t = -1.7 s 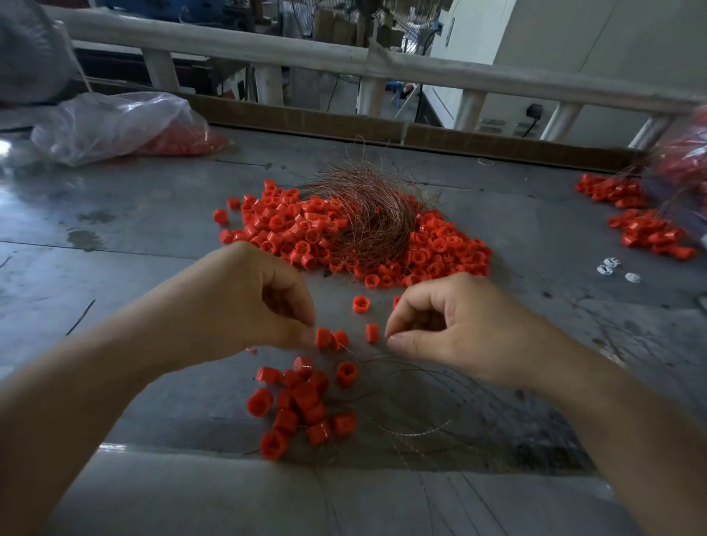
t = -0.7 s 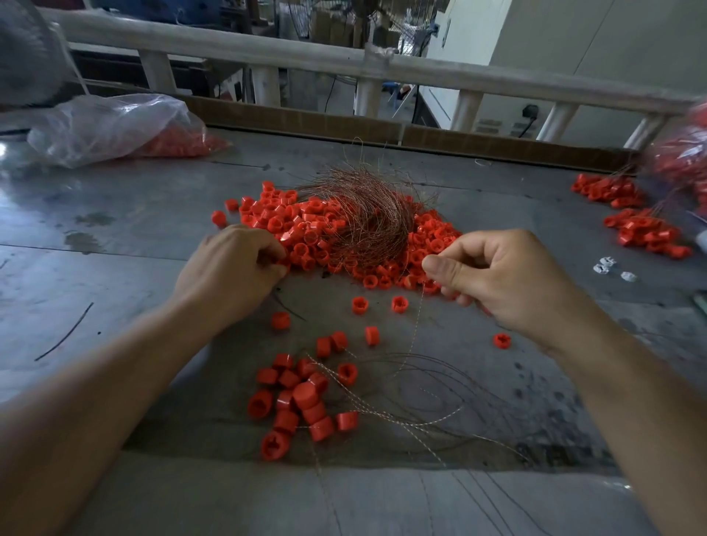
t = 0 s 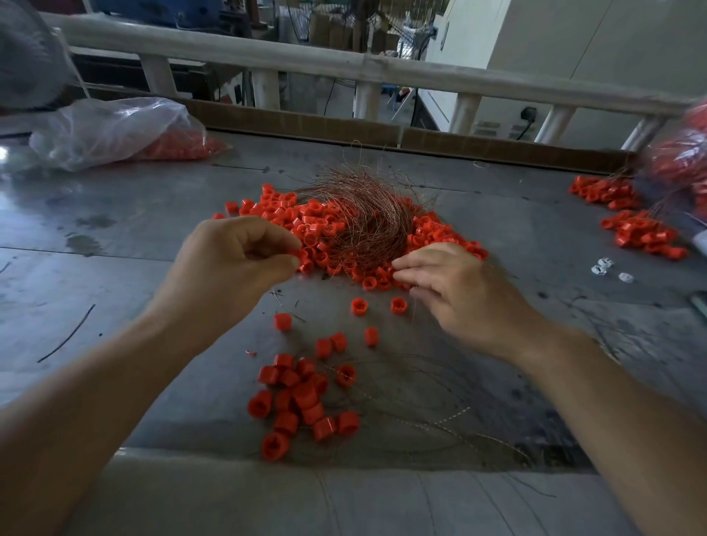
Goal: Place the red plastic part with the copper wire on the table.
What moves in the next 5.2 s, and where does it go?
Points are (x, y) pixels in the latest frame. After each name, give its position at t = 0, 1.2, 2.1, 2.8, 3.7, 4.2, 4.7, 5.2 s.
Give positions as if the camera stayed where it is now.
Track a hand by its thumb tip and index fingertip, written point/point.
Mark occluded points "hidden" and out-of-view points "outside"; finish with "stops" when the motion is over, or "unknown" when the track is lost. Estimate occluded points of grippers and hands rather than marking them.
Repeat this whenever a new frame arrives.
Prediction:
red plastic cap: (297, 256) (353, 279) (370, 279) (369, 282) (368, 282) (367, 280) (363, 292) (366, 298)
thin copper wire: hidden (392, 266) (389, 281) (387, 281) (387, 282) (388, 284) (422, 305) (422, 315)
left hand: (298, 260)/(308, 248) (359, 317)/(380, 265) (362, 324)/(390, 259) (350, 305)/(388, 256) (353, 307)/(390, 264) (351, 303)/(385, 273) (354, 307)/(379, 284) (356, 311)/(383, 286)
right hand: (408, 286)/(388, 269) (401, 263)/(391, 259) (386, 279)/(380, 282) (387, 281)/(381, 284) (390, 282)/(380, 284) (382, 299)/(395, 280) (440, 234)/(450, 254) (443, 296)/(443, 289)

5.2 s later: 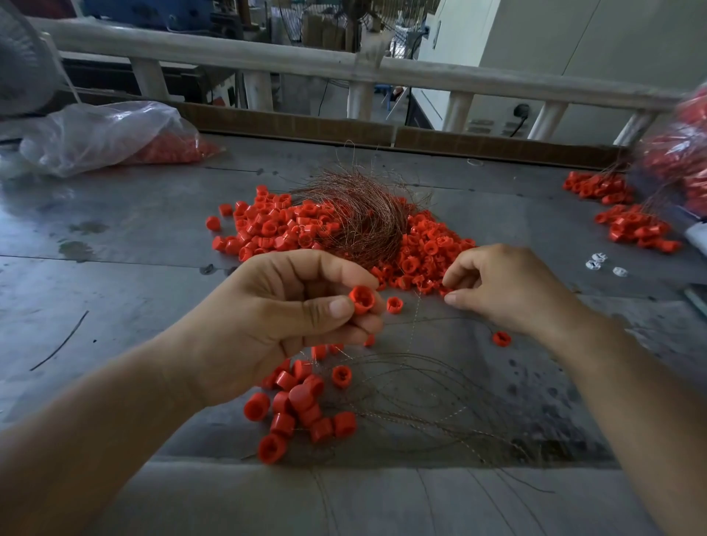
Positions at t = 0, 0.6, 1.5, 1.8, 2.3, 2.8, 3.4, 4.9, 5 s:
red plastic cap: (361, 298) (358, 293) (358, 297) (360, 302) (364, 303) (364, 313) (365, 325) (304, 359) (304, 359)
thin copper wire: (416, 314) hidden hidden (384, 346) (389, 351) (390, 369) (389, 372) (358, 357) (361, 356)
small red plastic insert: (449, 291) (405, 272) (365, 296) (365, 302) (368, 302) hidden hidden hidden hidden
left hand: (351, 312)/(378, 286) (355, 314)/(381, 282) (355, 316)/(378, 298) (360, 320)/(383, 304) (363, 321)/(384, 308) (383, 347)/(388, 277) (390, 356)/(392, 257) (256, 241)/(266, 227) (266, 253)/(275, 242)
right hand: (439, 294)/(439, 288) (386, 288)/(390, 253) (352, 315)/(351, 286) (349, 319)/(352, 288) (356, 317)/(352, 290) (346, 334)/(341, 326) (342, 340)/(343, 334) (349, 356)/(340, 348) (350, 358)/(344, 352)

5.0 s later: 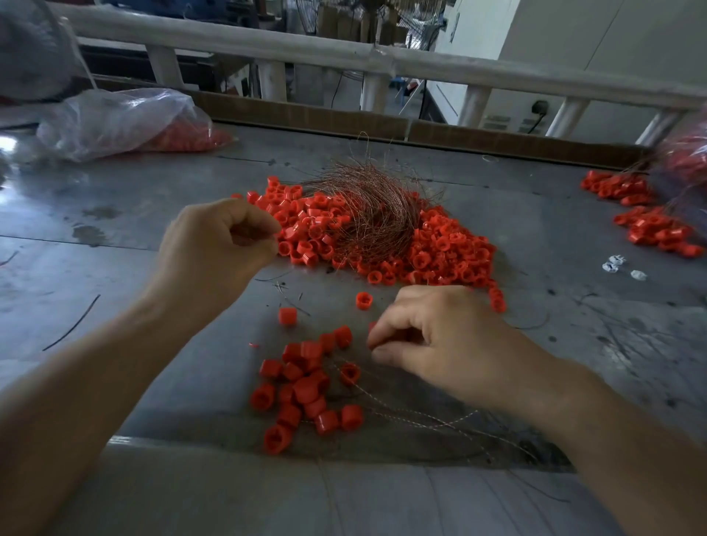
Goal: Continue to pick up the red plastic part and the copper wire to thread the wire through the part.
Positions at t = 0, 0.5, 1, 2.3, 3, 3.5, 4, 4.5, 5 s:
thin copper wire: (368, 349) (375, 310) (385, 299) hidden hidden hidden (406, 358) stops
red plastic cap: hidden hidden (249, 231) (321, 259) (322, 261) (348, 272) (348, 276) (356, 297) (351, 293)
thin copper wire: hidden hidden hidden hidden hidden (380, 264) (383, 263) (381, 286) (385, 276)
left hand: (275, 242)/(285, 231) (257, 248)/(259, 225) (254, 235)/(259, 221) (327, 266)/(343, 247) (332, 271)/(344, 249) (367, 288)/(383, 267) (363, 297)/(382, 265) (369, 316)/(392, 292) (360, 316)/(382, 295)
right hand: (357, 351)/(351, 344) (370, 316)/(369, 314) (380, 300)/(379, 302) (377, 256)/(385, 237) (383, 266)/(391, 226) (386, 262)/(387, 255) (397, 265)/(386, 251) (381, 287)/(368, 271) (390, 273)/(376, 251)

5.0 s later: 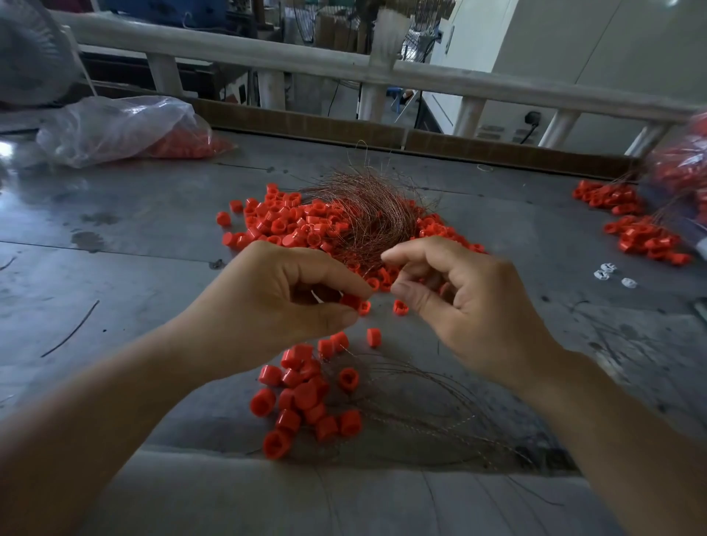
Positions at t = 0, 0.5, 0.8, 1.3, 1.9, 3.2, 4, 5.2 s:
red plastic cap: (350, 302) (349, 315) (351, 317) (339, 277) (352, 289) (368, 277) (374, 293) (370, 298)
thin copper wire: (383, 285) (384, 306) (384, 302) (387, 268) (385, 278) (394, 280) (394, 297) (394, 338)
left hand: (360, 325)/(381, 304) (356, 332)/(394, 290) (359, 341)/(395, 290) (350, 307)/(368, 264) (370, 326)/(382, 275) (353, 305)/(385, 240) (364, 309)/(397, 280) (366, 319)/(390, 291)
right hand: (388, 282)/(375, 261) (387, 311)/(389, 316) (381, 315)/(380, 305) (407, 269)/(396, 264) (388, 271)/(393, 280) (397, 273)/(403, 287) (362, 315)/(378, 323) (431, 290)/(427, 277)

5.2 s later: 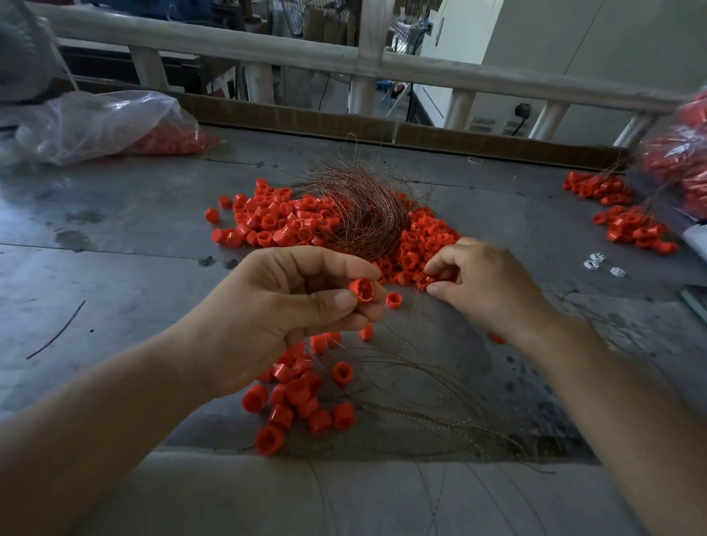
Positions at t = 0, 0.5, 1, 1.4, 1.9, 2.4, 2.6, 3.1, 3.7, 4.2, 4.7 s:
red plastic cap: (361, 290) (356, 287) (355, 284) (351, 284) (353, 288) (361, 297) (362, 299) (370, 309) (356, 291) (326, 331) (304, 362)
thin copper wire: (387, 329) (386, 330) (389, 332) (387, 334) (386, 341) (381, 357) hidden hidden hidden (369, 276) (371, 347)
small red plastic insert: (432, 281) (424, 252) (402, 260) (365, 283) (361, 288) (366, 296) (367, 298) hidden hidden hidden hidden
left hand: (358, 311)/(381, 282) (348, 305)/(380, 275) (346, 305)/(376, 282) (348, 301)/(378, 264) (352, 308)/(382, 272) (357, 315)/(387, 292) (366, 316)/(389, 280) (401, 341)/(390, 230) (356, 282)/(389, 243) (325, 278)/(337, 267) (343, 344)/(343, 322)
right hand: (424, 282)/(420, 270) (418, 249)/(409, 245) (406, 268)/(387, 257) (355, 296)/(354, 266) (353, 301)/(352, 259) (352, 305)/(355, 284) (351, 311)/(342, 255) (355, 318)/(348, 311) (369, 293)/(345, 260) (407, 285)/(396, 293) (369, 344)/(385, 343)

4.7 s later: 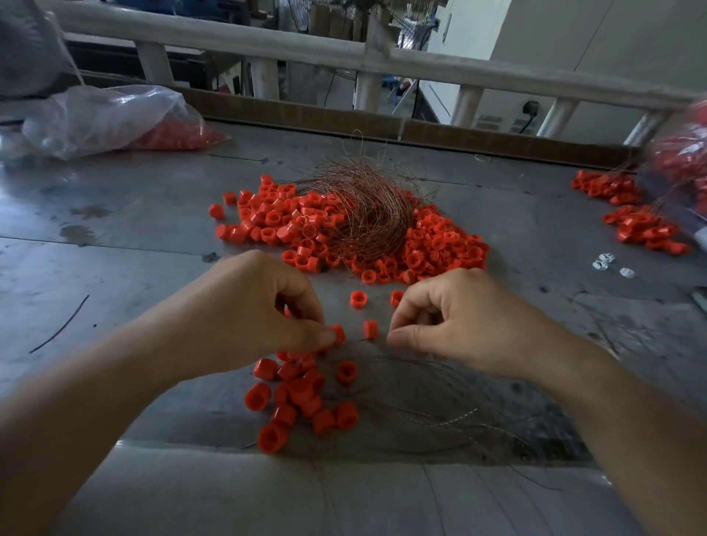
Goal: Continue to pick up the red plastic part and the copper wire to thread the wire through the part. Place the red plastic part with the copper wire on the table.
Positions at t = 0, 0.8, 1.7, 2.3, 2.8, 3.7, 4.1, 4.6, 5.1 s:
red plastic cap: (307, 360) (298, 325) stops
thin copper wire: (376, 346) (416, 332) (441, 348) (441, 348) (441, 348) hidden hidden hidden hidden
red plastic cap: hidden (263, 250) (315, 265) (318, 267) (321, 273) (351, 286) (358, 285) (336, 269) (348, 277)
thin copper wire: hidden hidden hidden hidden hidden hidden hidden (387, 249) (375, 266)
left hand: (347, 343)/(347, 321) (264, 255)/(270, 229) (327, 277)/(345, 260) (331, 280)/(351, 258) (333, 287)/(353, 268) (380, 317)/(391, 260) (375, 309)/(382, 288) (349, 313)/(372, 258) (366, 316)/(381, 263)
right hand: (373, 343)/(390, 342) (389, 322)/(394, 319) (369, 276)/(358, 250) (391, 249)/(393, 234) (374, 259)/(381, 220) (360, 273)/(345, 252) (355, 291)/(350, 215) (410, 236)/(406, 238) (384, 263)/(384, 268)

